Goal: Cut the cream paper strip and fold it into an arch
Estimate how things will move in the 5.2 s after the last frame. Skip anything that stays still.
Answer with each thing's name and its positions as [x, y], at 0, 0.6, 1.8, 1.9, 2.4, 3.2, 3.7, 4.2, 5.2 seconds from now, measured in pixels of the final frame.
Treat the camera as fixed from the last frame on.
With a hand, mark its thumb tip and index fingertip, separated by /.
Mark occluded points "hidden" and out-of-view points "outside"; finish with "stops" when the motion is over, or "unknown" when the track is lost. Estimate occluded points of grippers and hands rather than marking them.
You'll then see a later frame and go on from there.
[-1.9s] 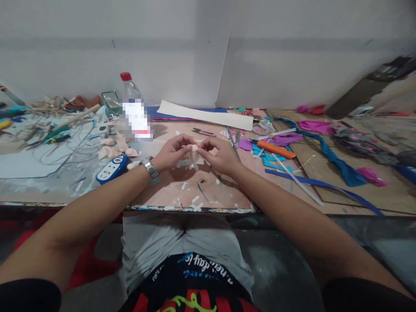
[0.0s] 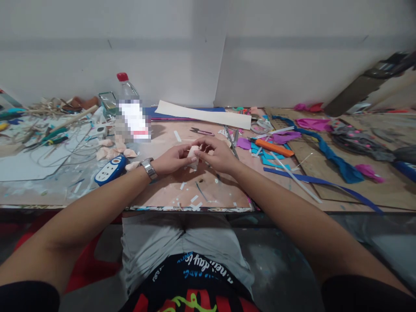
left hand: [200, 159]/[201, 155] [201, 164]/[202, 168] [199, 151]/[197, 156] [198, 152]/[196, 157] [200, 155]/[196, 163] [199, 155]/[190, 164] [199, 152]/[188, 162] [198, 150]/[191, 162] [200, 162]/[194, 169]
right hand: [195, 151]/[192, 147] [195, 154]/[191, 149] [193, 153]/[197, 149] [194, 153]/[198, 154] [194, 153]/[196, 155] [193, 151]/[196, 157] [193, 153]/[197, 158] [194, 149]/[201, 159] [191, 155]/[196, 160]

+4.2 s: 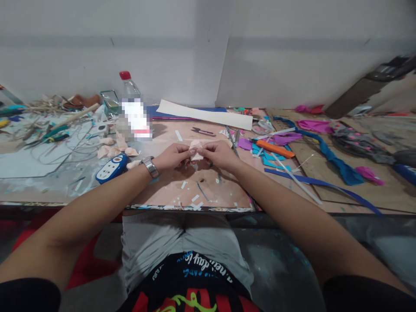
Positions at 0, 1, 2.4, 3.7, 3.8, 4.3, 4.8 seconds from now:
left hand: [200, 149]/[192, 162] [201, 162]/[195, 169] [199, 153]/[193, 163] [202, 153]/[192, 161] [202, 153]/[191, 162] [199, 149]/[192, 160] [198, 147]/[192, 157]
right hand: [196, 149]/[202, 159] [193, 155]/[198, 159] [195, 152]/[196, 155] [194, 150]/[196, 149] [195, 150]/[197, 146] [197, 146]/[204, 143] [198, 151]/[195, 149]

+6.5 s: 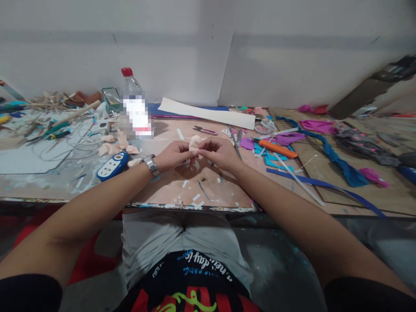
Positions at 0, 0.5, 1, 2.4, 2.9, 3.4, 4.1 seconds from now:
small cream folded paper piece: [195, 146] [196, 146] [196, 150] [200, 153] [201, 153] [198, 156] [198, 158]

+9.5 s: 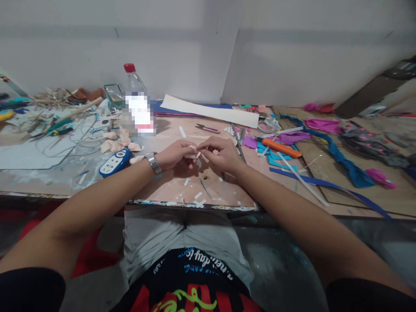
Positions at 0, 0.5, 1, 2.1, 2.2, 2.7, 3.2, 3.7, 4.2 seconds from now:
left hand: [200, 154]/[197, 158] [199, 149]/[196, 155] [200, 149]/[195, 156] [200, 147]/[196, 154] [199, 148]/[196, 154] [197, 143]/[195, 153] [201, 150]/[197, 154] [199, 146]/[196, 151] [197, 147]/[196, 150]

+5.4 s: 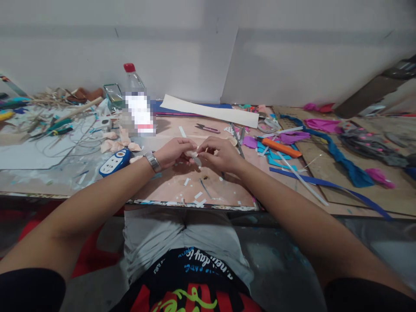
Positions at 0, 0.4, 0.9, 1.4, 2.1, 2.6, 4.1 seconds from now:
right hand: [200, 154]/[198, 154] [200, 154]/[199, 153] [198, 153]/[200, 150] [200, 150]/[199, 149] [200, 147]/[203, 139] [201, 146]/[203, 148] [201, 150]/[201, 149]

